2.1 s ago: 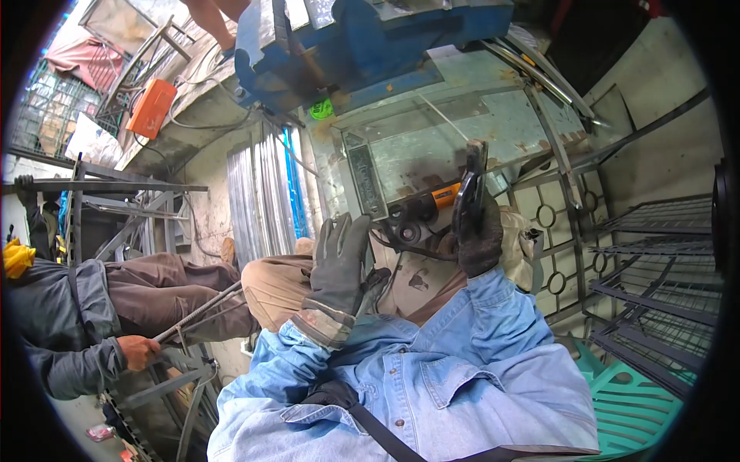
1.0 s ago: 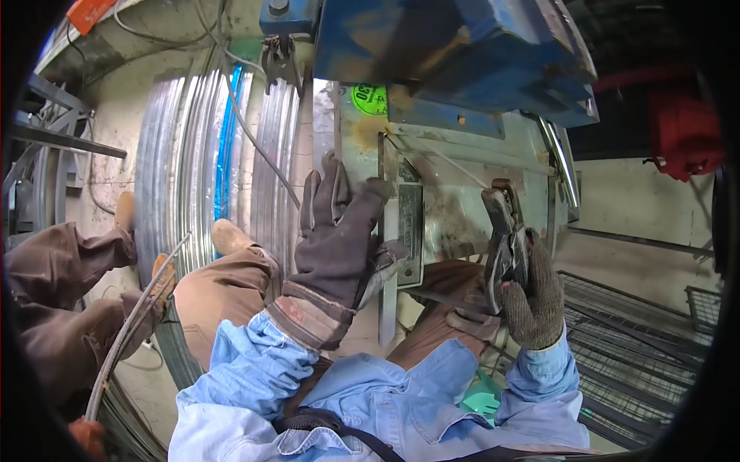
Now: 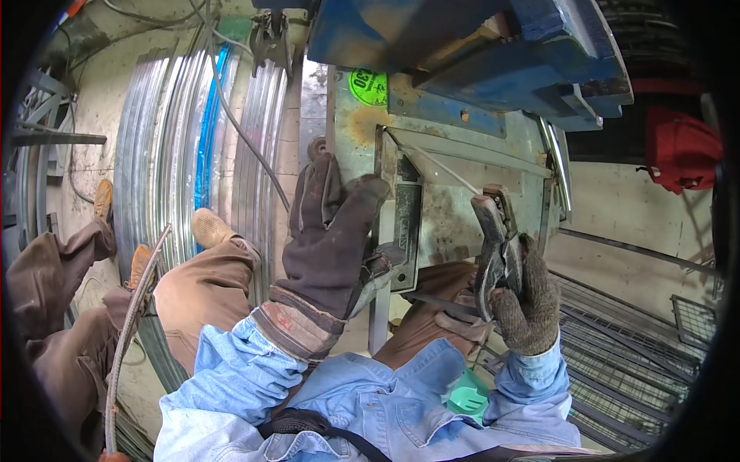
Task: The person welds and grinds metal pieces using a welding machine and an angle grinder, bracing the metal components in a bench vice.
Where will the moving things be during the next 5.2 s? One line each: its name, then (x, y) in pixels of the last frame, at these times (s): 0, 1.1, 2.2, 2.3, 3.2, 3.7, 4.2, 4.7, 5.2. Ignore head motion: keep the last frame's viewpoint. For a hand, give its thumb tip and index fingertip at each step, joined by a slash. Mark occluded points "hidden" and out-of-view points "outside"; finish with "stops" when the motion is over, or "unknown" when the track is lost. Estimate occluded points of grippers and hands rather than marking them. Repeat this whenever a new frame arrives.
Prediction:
welding electrode holder with rod: (497, 245) (528, 269) (507, 297) (507, 296) (494, 285) (505, 296) (485, 366) hidden hidden
steel angle-bar frame: (385, 229) (393, 242) (373, 237) stops
left hand: (392, 251)/(384, 191) (395, 263)/(390, 195) (394, 340)/(414, 297) (391, 337)/(413, 295) (392, 340)/(412, 294) (396, 340)/(420, 309) (448, 376)/(473, 361) (482, 399)/(505, 392) unknown
right hand: (491, 295)/(513, 242) (512, 318)/(533, 270) (492, 314)/(496, 282) (489, 319)/(500, 283) (478, 305)/(491, 276) (486, 312)/(492, 284) (480, 367)/(484, 359) (485, 378)/(482, 379) outside

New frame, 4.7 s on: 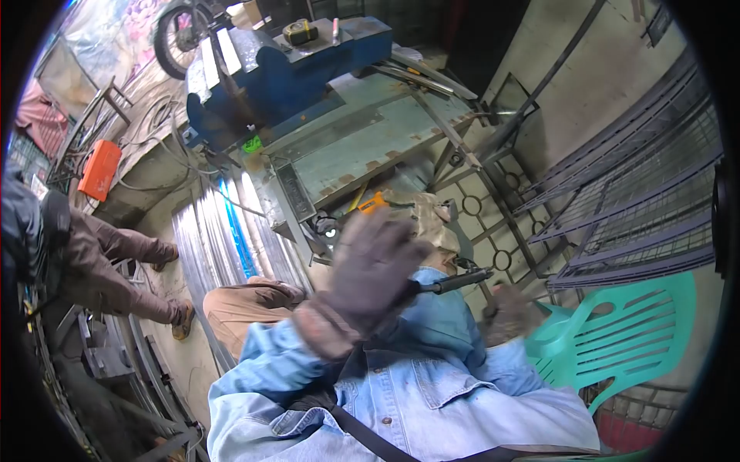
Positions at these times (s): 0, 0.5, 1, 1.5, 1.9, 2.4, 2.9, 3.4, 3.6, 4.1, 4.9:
left hand: (402, 274)/(419, 254) (198, 455)/(165, 442) (224, 461)/(219, 446) (201, 446)/(197, 417) (237, 244)/(240, 229) (296, 252)/(308, 250) (301, 245)/(309, 240) stops
right hand: (495, 286)/(495, 288) (561, 458)/(565, 442) outside/(486, 454) (516, 451)/(486, 450) (372, 203)/(364, 187) (305, 214)/(321, 202) (308, 214)/(314, 199) (302, 207)/(313, 200) (300, 206)/(312, 200) (309, 225)/(313, 208) (300, 210)/(308, 191)

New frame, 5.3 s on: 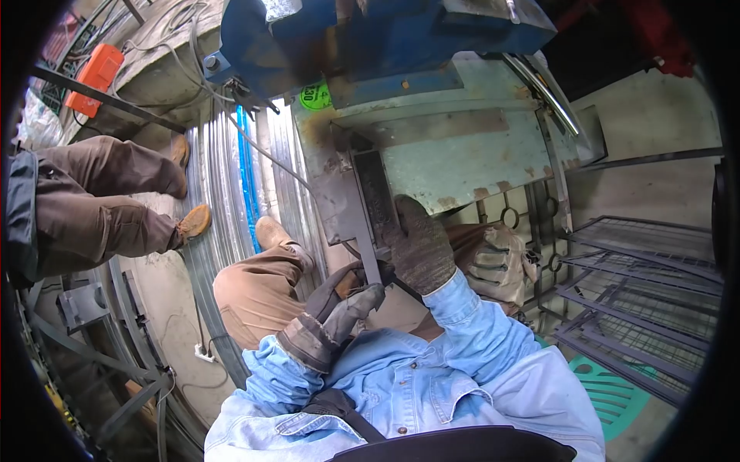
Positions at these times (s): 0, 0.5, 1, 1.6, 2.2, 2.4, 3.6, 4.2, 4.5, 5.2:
left hand: (371, 287)/(372, 263) (378, 291)/(374, 264) (370, 290)/(370, 262) (370, 288)/(372, 258) (376, 293)/(379, 263) (379, 294)/(383, 265) (381, 293)/(381, 263) (372, 286)/(364, 258) (329, 251)/(312, 208) (349, 220)/(334, 171)
right hand: (381, 231)/(393, 202) (385, 227)/(400, 192) (390, 240)/(398, 236) (390, 247)/(392, 241) (390, 249)/(388, 237) (389, 248)/(389, 240) (390, 244)/(388, 235) (381, 196)/(395, 180) (383, 186)/(392, 178) (383, 184)/(390, 172)

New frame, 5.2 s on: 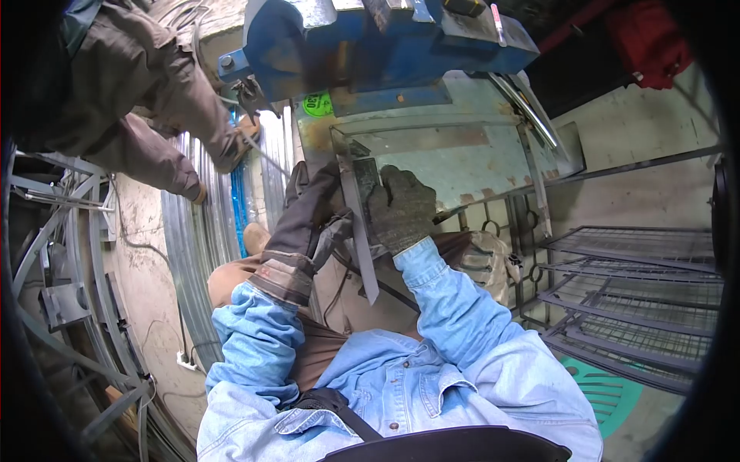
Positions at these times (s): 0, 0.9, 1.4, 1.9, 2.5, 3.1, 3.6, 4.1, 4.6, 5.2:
left hand: (348, 219)/(335, 172) (346, 215)/(331, 172) (345, 207)/(332, 165) (346, 207)/(332, 167) (339, 210)/(329, 172) (333, 180)/(326, 160) (344, 199)/(335, 160) (344, 167)/(332, 134) (341, 208)/(330, 168) (335, 126)/(334, 118)
right hand: (379, 186)/(385, 176) (394, 156)/(389, 120) (390, 150)/(380, 126) (375, 151)/(370, 124) (379, 156)/(377, 136) (379, 152)/(380, 143) (377, 162)/(365, 150) stops

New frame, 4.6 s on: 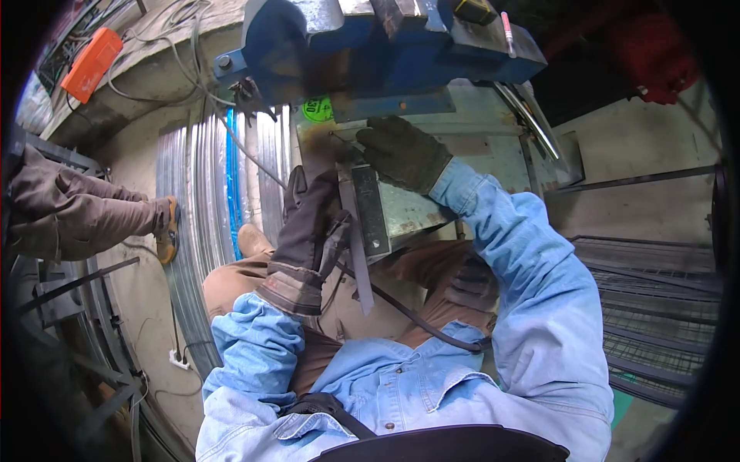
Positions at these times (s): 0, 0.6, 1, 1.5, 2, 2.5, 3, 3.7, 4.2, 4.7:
left hand: (339, 218)/(330, 176) (334, 130)/(334, 122) (342, 166)/(333, 139) (342, 222)/(334, 179) (343, 218)/(331, 178) (341, 218)/(335, 177) (338, 216)/(330, 177) (342, 212)/(335, 172) (335, 219)/(329, 178) (339, 219)/(336, 181)
right hand: (376, 168)/(365, 154) (378, 166)/(366, 153) (372, 164)/(367, 153) (364, 156)/(372, 147) (370, 157)/(366, 147) (369, 158)/(373, 151) (369, 162)/(367, 151) (367, 159)/(371, 148) (372, 155)/(369, 146) (370, 154)/(368, 146)

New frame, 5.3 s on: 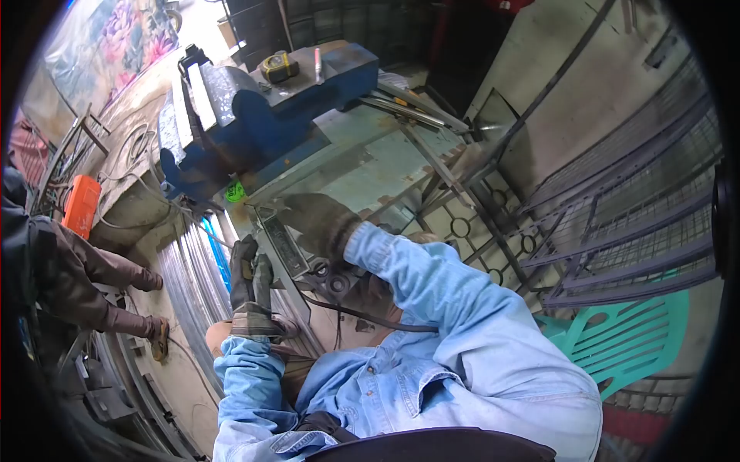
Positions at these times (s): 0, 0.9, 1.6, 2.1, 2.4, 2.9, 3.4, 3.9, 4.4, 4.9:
left hand: (261, 259)/(249, 241) (241, 287)/(236, 277) (231, 281)/(227, 271) (231, 275)/(226, 266) (231, 273)/(227, 266) (230, 279)/(227, 270) (229, 290)/(223, 284) (214, 303)/(209, 295) (216, 295)/(209, 282) (259, 266)/(241, 242)
right hand: (298, 233)/(284, 212) (324, 213)/(330, 188) (328, 205)/(331, 193) (326, 205)/(330, 192) (326, 207)/(328, 193) (326, 204)/(329, 193) (333, 212)/(333, 197) (333, 235)/(327, 220) (330, 233)/(325, 218) (291, 202)/(273, 182)

